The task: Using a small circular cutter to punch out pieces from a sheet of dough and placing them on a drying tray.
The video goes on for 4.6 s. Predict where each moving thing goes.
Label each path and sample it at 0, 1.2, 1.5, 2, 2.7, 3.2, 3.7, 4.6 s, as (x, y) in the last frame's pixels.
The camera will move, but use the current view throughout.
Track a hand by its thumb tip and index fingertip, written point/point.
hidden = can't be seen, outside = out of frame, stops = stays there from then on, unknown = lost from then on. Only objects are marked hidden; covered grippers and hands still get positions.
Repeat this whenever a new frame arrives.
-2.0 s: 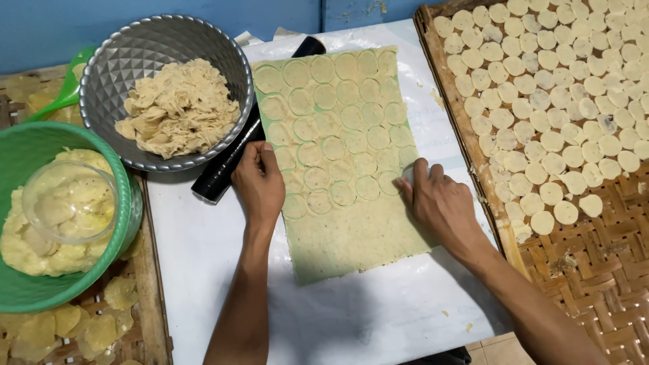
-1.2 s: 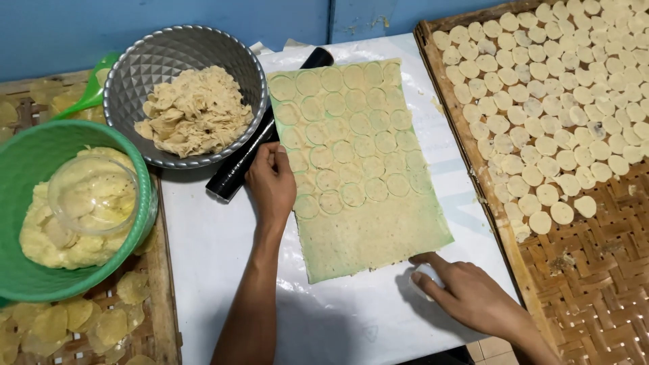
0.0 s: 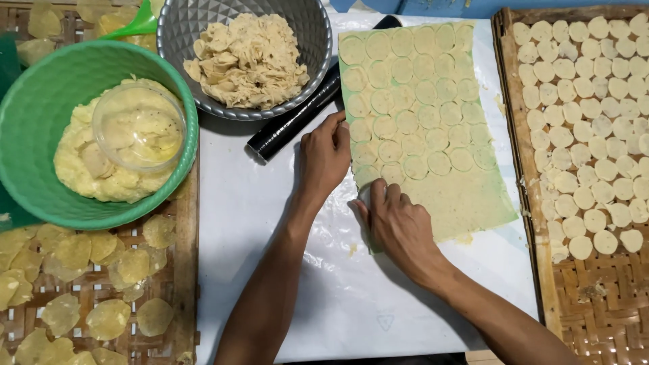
small white circular cutter: (367, 198) (405, 202) (401, 197) (398, 198) (430, 199) (423, 195) (424, 194) (444, 195)
right hand: (362, 204)/(381, 189) (397, 211)/(411, 187) (390, 202)/(414, 194) (391, 207)/(407, 187) (425, 209)/(435, 184) (416, 200)/(429, 187) (416, 200)/(432, 187) (439, 202)/(449, 180)

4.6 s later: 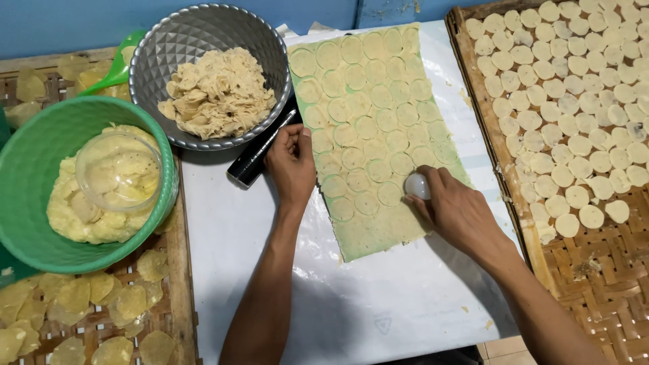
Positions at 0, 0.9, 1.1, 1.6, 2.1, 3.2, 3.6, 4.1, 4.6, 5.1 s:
dough sheet on green board: (373, 140) (375, 141) (375, 141) (370, 145) (370, 143) (372, 146) (372, 147) (373, 148) (377, 146) (390, 126)
small white circular cutter: (418, 187) (406, 182) (407, 183) (437, 187) (426, 181) (462, 182) (451, 186) (450, 184) (442, 262) (445, 227)
left hand: (305, 133)/(308, 131) (305, 133)/(309, 131) (304, 134)/(308, 132) (301, 131)/(304, 128) (301, 131)/(304, 128) (303, 133)/(306, 129) (305, 133)/(307, 129) (305, 134)/(307, 131) (306, 133)/(311, 126) (331, 143)/(324, 115)
right hand: (413, 194)/(421, 171) (400, 186)/(415, 178) (400, 187)/(414, 178) (431, 196)/(441, 171) (418, 185)/(435, 177) (457, 191)/(467, 168) (445, 190)/(455, 176) (443, 188)/(457, 183) (434, 264)/(446, 253) (433, 230)/(461, 212)

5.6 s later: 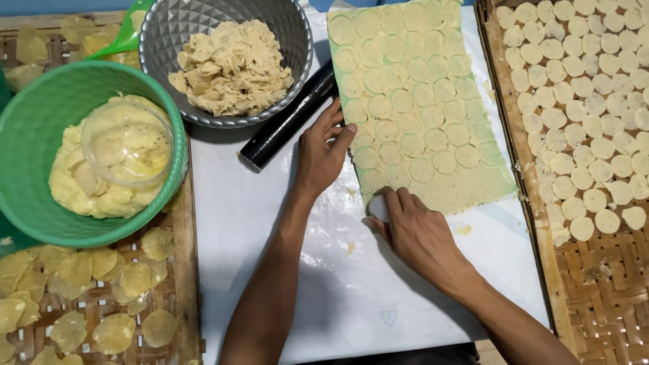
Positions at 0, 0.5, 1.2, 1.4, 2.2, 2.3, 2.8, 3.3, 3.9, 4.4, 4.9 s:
dough sheet on green board: (414, 109) (414, 115) (413, 116) (414, 116) (415, 120) (416, 118) (413, 124) (406, 125) (405, 129) (406, 126) (399, 127)
small white circular cutter: (379, 208) (375, 205) (414, 206) (407, 205) (404, 205) (404, 204) (424, 216) (432, 210) (423, 211) (441, 207) (440, 202)
left hand: (352, 129)/(340, 100) (353, 132)/(341, 103) (354, 134)/(341, 104) (354, 134)/(341, 104) (352, 135)/(342, 104) (348, 134)/(343, 103) (345, 124)/(342, 115) (333, 121)/(333, 111) (335, 123)/(334, 114) (334, 121)/(333, 112) (327, 118)/(327, 108)
right hand: (374, 215)/(387, 191) (369, 213)/(389, 194) (409, 215)/(418, 189) (404, 214)/(410, 188) (398, 214)/(408, 196) (398, 209)/(409, 191) (421, 223)/(429, 202) (424, 218)/(434, 195) (421, 218)/(429, 201) (436, 215)/(446, 195) (434, 207)/(443, 192)

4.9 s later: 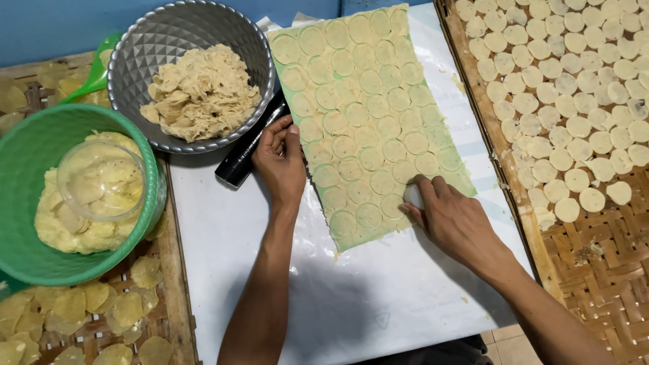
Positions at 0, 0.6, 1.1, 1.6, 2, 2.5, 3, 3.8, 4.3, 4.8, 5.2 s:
dough sheet on green board: (363, 127) (365, 128) (360, 131) (362, 127) (362, 126) (362, 131) (365, 130) (380, 153) (380, 172) (429, 229) (449, 280)
small white circular cutter: (415, 196) (411, 194) (437, 188) (431, 191) (429, 189) (441, 189) (459, 187) (495, 211) (552, 246) hidden hidden
left hand: (291, 128)/(291, 118) (292, 130)/(292, 119) (287, 128)/(286, 116) (289, 126)/(288, 114) (290, 127)/(289, 114) (291, 128)/(290, 116) (293, 129)/(291, 118) (305, 135)/(323, 140) (304, 154)/(314, 144) (320, 214)/(349, 191) (355, 276)/(374, 258)
right hand: (408, 202)/(418, 185) (404, 200)/(420, 187) (431, 193)/(443, 173) (425, 196)/(434, 179) (425, 192)/(436, 182) (437, 195)/(445, 180) (455, 193)/(469, 181) (487, 210)/(494, 203) (567, 241)/(548, 232) (515, 209)/(500, 208) (628, 333)/(596, 312)

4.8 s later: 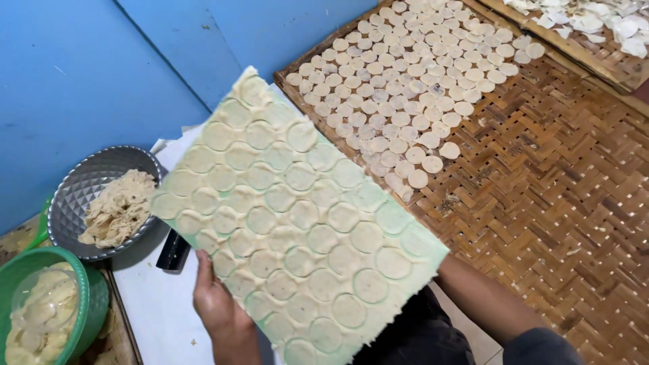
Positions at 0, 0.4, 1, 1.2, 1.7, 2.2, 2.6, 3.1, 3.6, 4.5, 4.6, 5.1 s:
dough sheet on green board: (296, 228) (343, 259) (356, 265) (359, 270) (366, 270) (370, 270) (372, 270) (372, 270) (369, 262) stops
round dough disc: hidden (402, 220) (393, 213) (394, 217) (410, 222) (419, 217) (427, 205) (424, 204) stops
round dough disc: hidden (382, 202) (373, 204) (375, 209) (390, 215) (393, 215) (394, 215) (395, 216) (392, 208) (392, 208) (394, 209) (430, 196)
round dough disc: hidden (363, 184) (354, 194) (356, 199) (371, 202) (374, 203) (375, 203) (376, 203) (374, 196) stops
round dough disc: hidden (359, 220) (362, 221) (364, 227) (378, 232) (382, 233) (382, 233) (383, 234) (380, 227) stops
left hand: (202, 253)/(222, 229) (262, 289)/(280, 270) (300, 314)/(314, 299) (304, 323)/(314, 302) (324, 327)/(316, 310) (316, 325)/(325, 307) (310, 322)/(323, 302) (309, 318)/(322, 297) (308, 311)/(324, 296) stops
right hand: (363, 186)/(364, 190) (463, 231)/(448, 228) (416, 218)/(417, 208) (401, 213)/(402, 203) (418, 220)/(419, 215) (428, 216)/(425, 210) (434, 206)/(433, 201) (433, 201)/(432, 195) (431, 198)/(431, 183) (398, 211)/(400, 207) (403, 211)/(403, 203) (439, 195)/(439, 193)

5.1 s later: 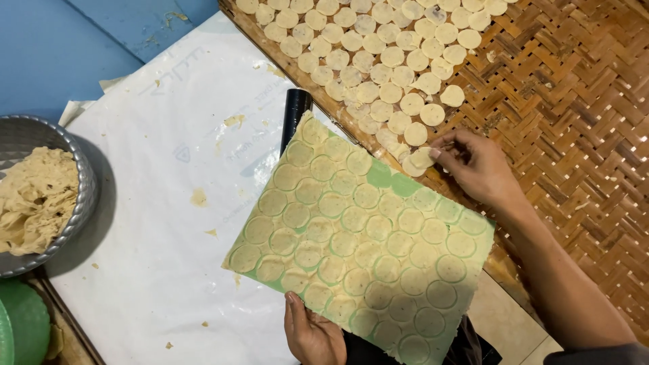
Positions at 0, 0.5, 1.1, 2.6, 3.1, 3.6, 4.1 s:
round dough disc: (359, 162) (361, 162) (358, 164) (443, 133) stops
round dough disc: (366, 196) (368, 195) (366, 197) (368, 195) (366, 196) (365, 198) (402, 177)
right hand: (433, 155)/(432, 151) (443, 149)/(445, 142) (367, 167)/(369, 161) (454, 130)/(456, 120) (373, 194)/(373, 181) (370, 200)/(369, 181) (413, 175)/(415, 172)

